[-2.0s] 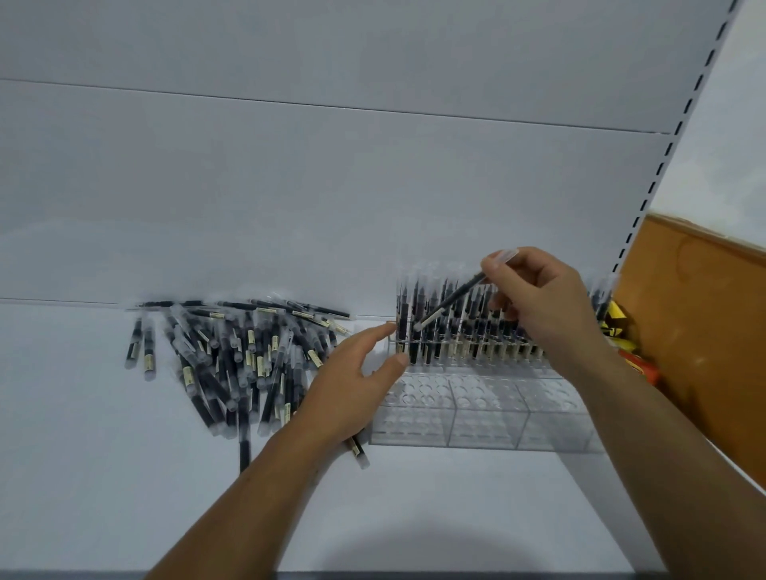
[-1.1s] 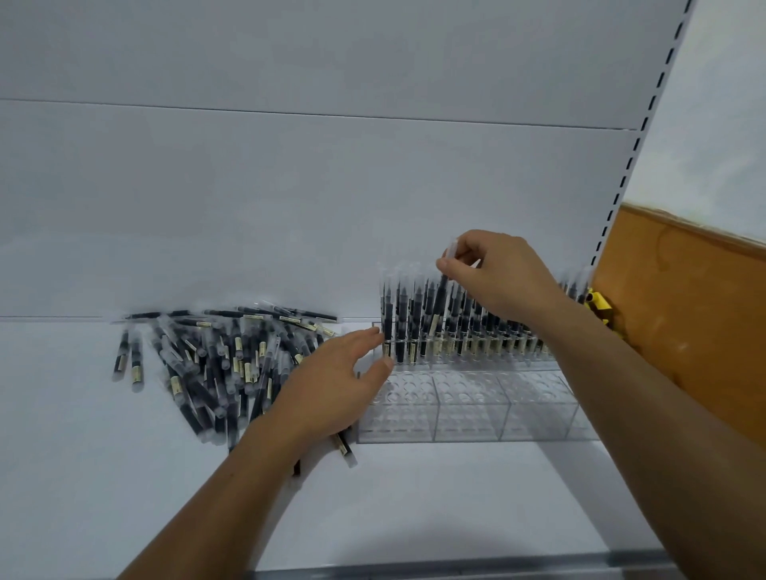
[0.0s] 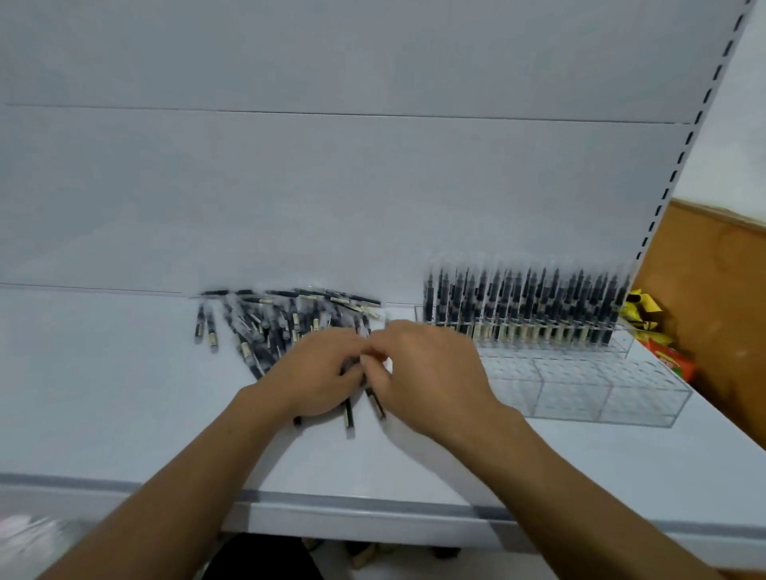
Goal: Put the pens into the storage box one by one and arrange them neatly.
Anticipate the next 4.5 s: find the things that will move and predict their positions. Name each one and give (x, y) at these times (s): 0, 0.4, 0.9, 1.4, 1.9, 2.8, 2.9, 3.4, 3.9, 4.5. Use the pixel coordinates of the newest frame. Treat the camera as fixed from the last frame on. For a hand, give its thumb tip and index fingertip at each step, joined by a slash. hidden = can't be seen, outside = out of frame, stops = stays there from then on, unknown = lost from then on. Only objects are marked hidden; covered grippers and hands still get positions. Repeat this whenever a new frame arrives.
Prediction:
black pen with clear cap: hidden hidden hidden (370, 297) (390, 278) (516, 261) (514, 261) (493, 282) (483, 301) hidden
black pen with clear cap: hidden hidden hidden (323, 319) (341, 341) (452, 266) (474, 264) (461, 279) (467, 280) (480, 281)
black pen with clear cap: hidden hidden hidden hidden hidden (445, 254) (467, 255) (451, 266) (456, 269) (473, 273)
left hand: (362, 365)/(377, 376) (324, 365)/(335, 342) (322, 351)/(306, 331) (311, 341)/(308, 333) (334, 346)/(319, 348) (445, 265)/(457, 265) (467, 266)/(479, 266) (457, 274)/(468, 278) (462, 279)/(473, 280) (476, 287)/(485, 286)
right hand: (361, 346)/(356, 354) (343, 350)/(357, 348) (350, 339)/(354, 341) (390, 308)/(388, 312) (404, 301)/(405, 295) (504, 281)/(510, 279) (506, 276)/(510, 282) (482, 293)/(492, 298) (472, 298)/(494, 312) (488, 279)/(481, 283)

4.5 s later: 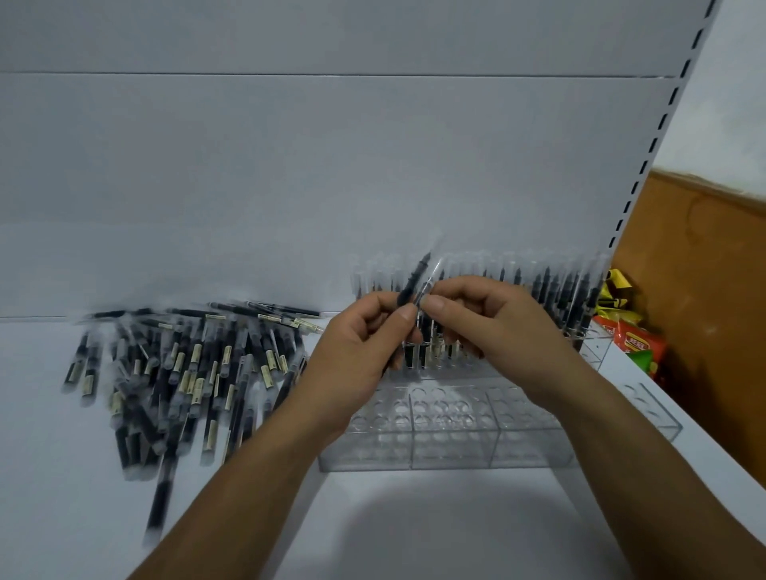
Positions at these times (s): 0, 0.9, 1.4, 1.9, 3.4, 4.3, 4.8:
black pen with clear cap: (416, 301) (463, 309) hidden hidden hidden hidden hidden
black pen with clear cap: (408, 289) (414, 294) (431, 307) (501, 283) (460, 305) hidden hidden
black pen with clear cap: hidden hidden hidden hidden hidden (219, 482) (221, 505)
left hand: (412, 309)/(425, 305) (411, 310)/(427, 309) (429, 320)/(442, 326) (457, 377)/(446, 328) (459, 372)/(439, 329) (165, 448)/(160, 413) (159, 477)/(163, 435)
right hand: (425, 301)/(419, 303) (459, 281)/(469, 281) (442, 299)/(442, 309) (522, 244)/(522, 255) (454, 293)/(465, 298) (175, 523)/(194, 473) (199, 546)/(196, 522)

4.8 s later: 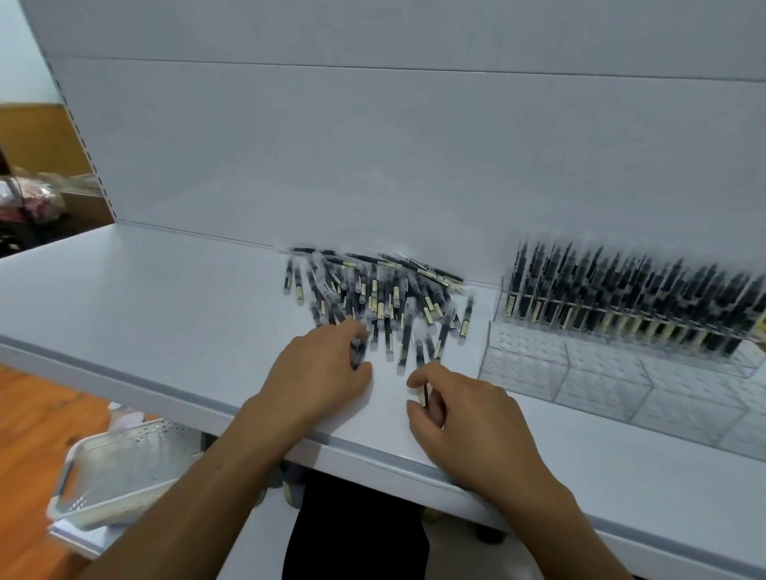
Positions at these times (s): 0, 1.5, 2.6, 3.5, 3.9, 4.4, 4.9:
black pen with clear cap: (423, 377) (427, 374) (494, 303) (717, 231) (659, 263) (626, 288) (623, 293)
black pen with clear cap: hidden (342, 288) (414, 255) (602, 276) (606, 278) stops
black pen with clear cap: (357, 353) hidden hidden (603, 257) (607, 259) stops
left hand: (369, 354)/(369, 330) (342, 304)/(327, 313) (418, 258)/(417, 270) (604, 268)/(610, 276) (611, 272)/(614, 281) stops
right hand: (409, 397)/(403, 384) (426, 391)/(427, 382) (483, 340)/(488, 326) (695, 240)/(687, 247) (645, 265)/(652, 267) (614, 290)/(644, 298) (617, 285)/(640, 296)

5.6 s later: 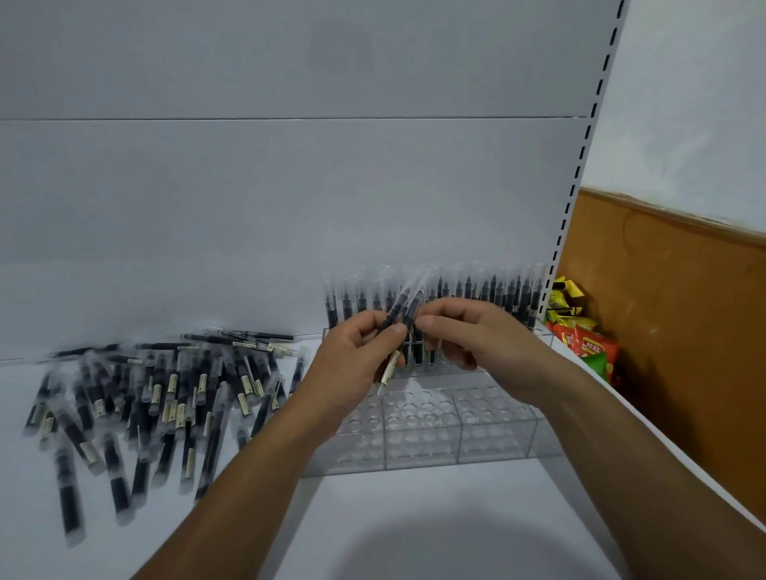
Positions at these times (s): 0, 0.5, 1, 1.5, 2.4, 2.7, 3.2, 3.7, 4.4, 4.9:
black pen with clear cap: (405, 331) (473, 281) (455, 292) (449, 321) hidden hidden hidden hidden hidden hidden
black pen with clear cap: (390, 319) (391, 315) (393, 316) (393, 317) (441, 304) (494, 289) (469, 316) (471, 318) hidden hidden
left hand: (405, 322)/(413, 329) (395, 314)/(411, 327) (399, 320)/(413, 329) (402, 321)/(413, 331) (432, 343)/(433, 332) (446, 371)/(431, 329) (445, 370)/(432, 335) (432, 343)/(434, 323) (159, 400)/(164, 381) (277, 422)/(266, 395)
right hand: (416, 320)/(408, 325) (477, 264)/(481, 269) (451, 276)/(458, 277) (443, 314)/(454, 324) (467, 280)/(458, 286) (508, 255)/(508, 262) (459, 296)/(471, 302) (460, 298)/(471, 309) (260, 372)/(279, 371) (283, 397)/(289, 401)

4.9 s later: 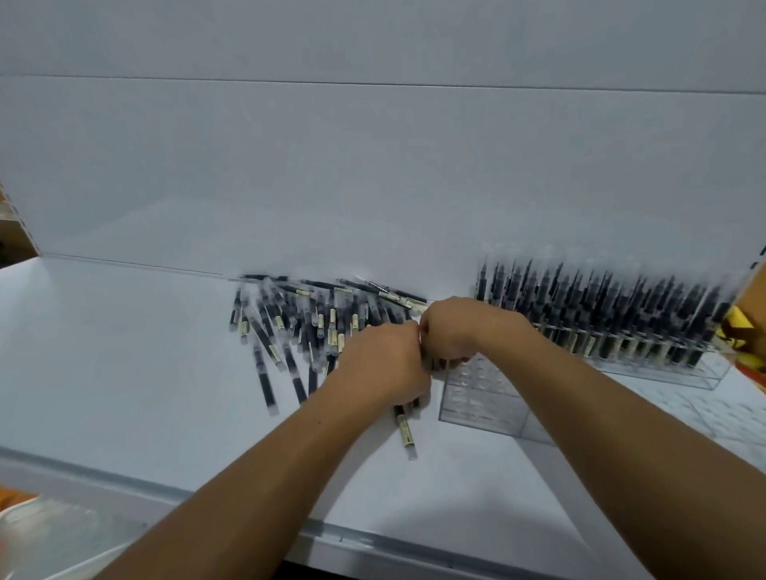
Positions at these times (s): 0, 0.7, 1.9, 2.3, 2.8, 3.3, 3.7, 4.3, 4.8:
black pen with clear cap: hidden hidden (615, 262) (717, 282) (654, 298) (640, 319) hidden hidden hidden
black pen with clear cap: hidden (377, 372) (549, 267) (616, 287) (624, 300) (629, 305) (629, 307) (650, 292) (707, 292)
black pen with clear cap: (402, 419) (376, 405) (527, 269) (590, 286) (595, 299) (601, 301) (601, 302) (614, 305) (615, 304)
left hand: (423, 368)/(415, 343) (393, 388)/(373, 372) (542, 278)/(552, 263) (609, 293)/(622, 282) (613, 305)/(626, 293) (617, 309)/(631, 297) (618, 313)/(632, 300) (644, 307)/(647, 316) (636, 303)/(646, 314)
right hand: (426, 349)/(429, 354) (422, 361)/(433, 361) (616, 307)/(614, 285) (701, 297)/(699, 309) (644, 300)/(651, 301) (629, 316)/(656, 329) (650, 312)/(648, 317) (651, 292)/(649, 300) (720, 272)/(728, 276)

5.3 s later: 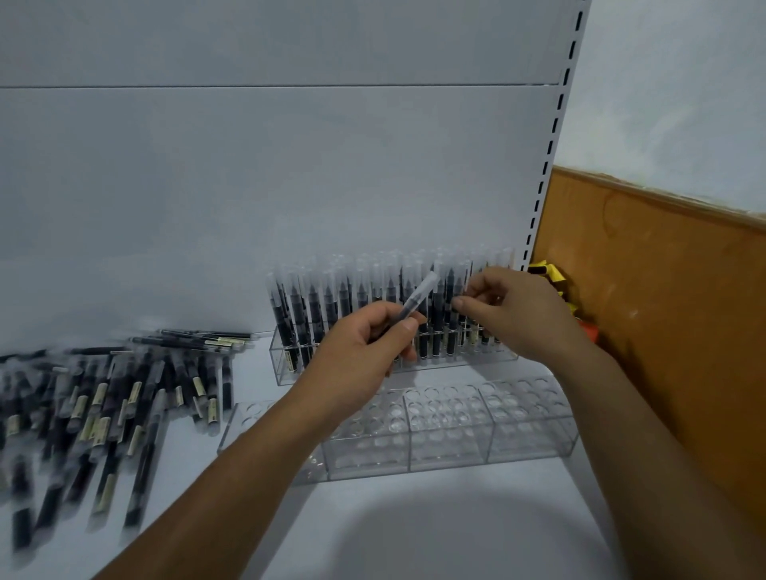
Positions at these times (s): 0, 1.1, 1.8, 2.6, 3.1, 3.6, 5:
black pen with clear cap: (403, 313) (492, 282) (476, 307) hidden hidden hidden hidden
black pen with clear cap: hidden hidden hidden (142, 345) (171, 342) (151, 353) (188, 296)
left hand: (410, 317)/(426, 318) (456, 359)/(439, 320) (457, 357)/(442, 333) (93, 397)/(100, 377) (52, 425)/(51, 396) (41, 428)/(53, 420) (186, 374)/(149, 376)
right hand: (451, 296)/(464, 300) (510, 241)/(505, 240) (462, 283)/(473, 285) (161, 352)/(179, 341) (168, 359)/(193, 342) (149, 367)/(179, 370) (181, 297)/(190, 314)

